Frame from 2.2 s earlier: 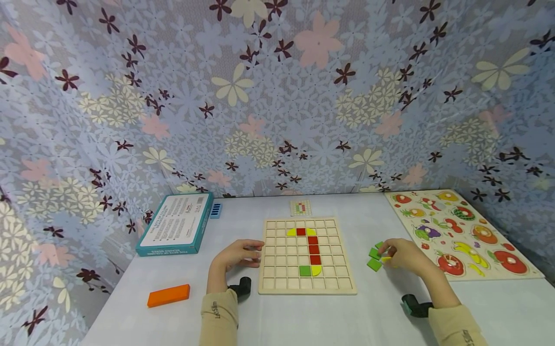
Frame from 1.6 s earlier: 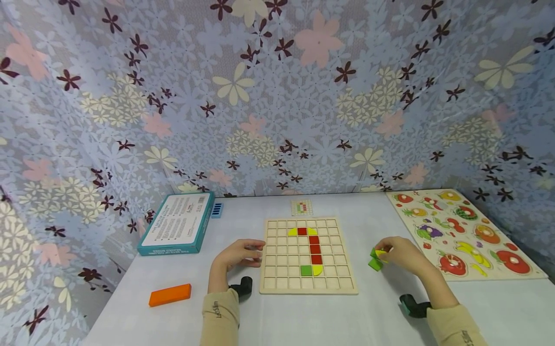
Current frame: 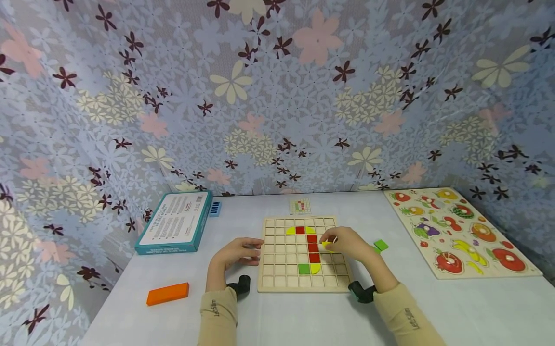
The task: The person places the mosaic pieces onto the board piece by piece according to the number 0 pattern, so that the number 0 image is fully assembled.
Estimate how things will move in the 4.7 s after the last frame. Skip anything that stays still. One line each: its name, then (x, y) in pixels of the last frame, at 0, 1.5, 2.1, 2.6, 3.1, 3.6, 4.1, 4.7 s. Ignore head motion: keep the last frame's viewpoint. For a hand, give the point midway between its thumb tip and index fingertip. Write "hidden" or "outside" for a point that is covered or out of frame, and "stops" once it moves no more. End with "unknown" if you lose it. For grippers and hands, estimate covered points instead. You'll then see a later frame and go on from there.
yellow quarter-circle tile: (326, 244) (292, 266) stops
right hand: (329, 244) (296, 262) (298, 266) (299, 267) (300, 264) (310, 253) (328, 245) (353, 235)

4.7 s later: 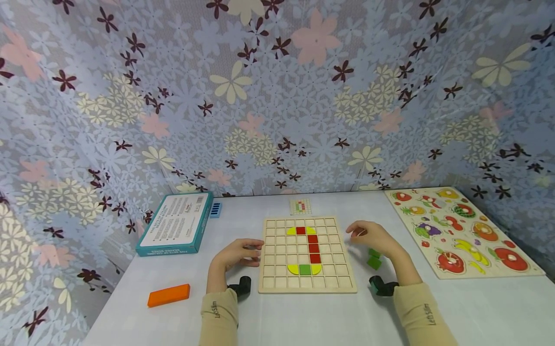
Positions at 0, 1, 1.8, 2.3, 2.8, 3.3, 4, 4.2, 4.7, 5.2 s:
green square tile: hidden (379, 245) (375, 239) (369, 236) (352, 239) (335, 236) (312, 234) (304, 236) (292, 238) (291, 239)
right hand: (354, 235) (382, 241) (379, 238) (372, 234) (357, 233) (340, 230) (318, 230) (311, 230) (300, 233) (299, 235)

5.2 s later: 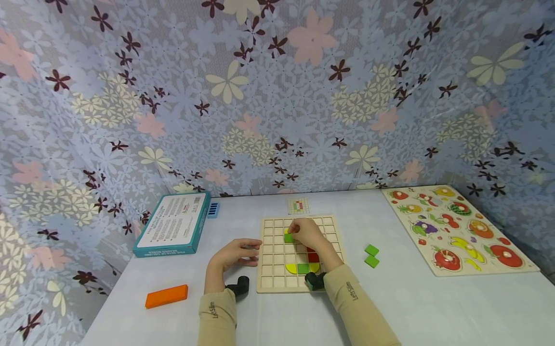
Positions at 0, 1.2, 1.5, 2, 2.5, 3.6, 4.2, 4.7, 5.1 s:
green square tile: (371, 250) (371, 250) (371, 250) (371, 250) hidden (372, 251) (370, 249) (362, 237) (354, 234)
right hand: (297, 234) (300, 235) (308, 233) (319, 233) (333, 233) (370, 243) (371, 243) (365, 234) (360, 232)

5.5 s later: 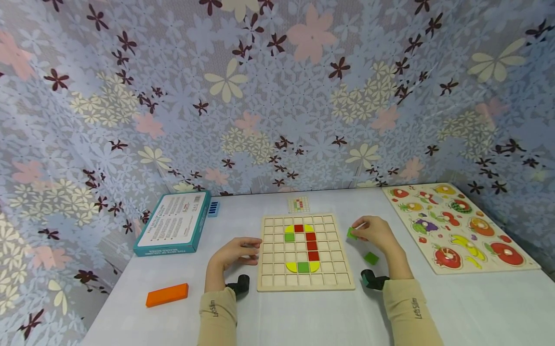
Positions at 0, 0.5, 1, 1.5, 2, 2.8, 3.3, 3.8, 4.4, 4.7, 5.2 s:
green square tile: (351, 234) (340, 232) (323, 232) (307, 235) (292, 243) stops
right hand: (358, 230) (345, 226) (330, 227) (314, 230) (301, 238) (298, 241) (299, 241) (309, 235) (328, 233) (339, 233) (359, 242)

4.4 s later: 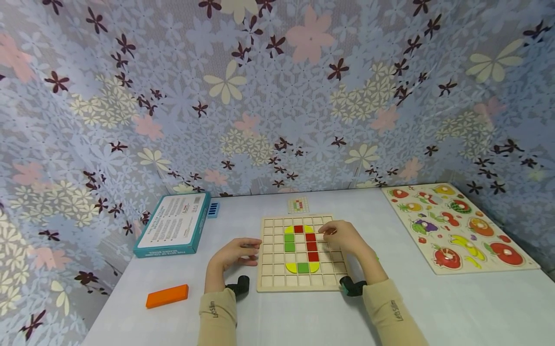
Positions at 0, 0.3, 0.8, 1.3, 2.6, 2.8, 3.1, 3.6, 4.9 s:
green square tile: (370, 258) (370, 258) (370, 258) (368, 257) (351, 234) (349, 233) (347, 235) (328, 233) (293, 252)
right hand: (328, 233) (339, 233) (359, 242) (373, 257) (358, 233) (357, 232) (352, 231) (334, 228) (300, 246)

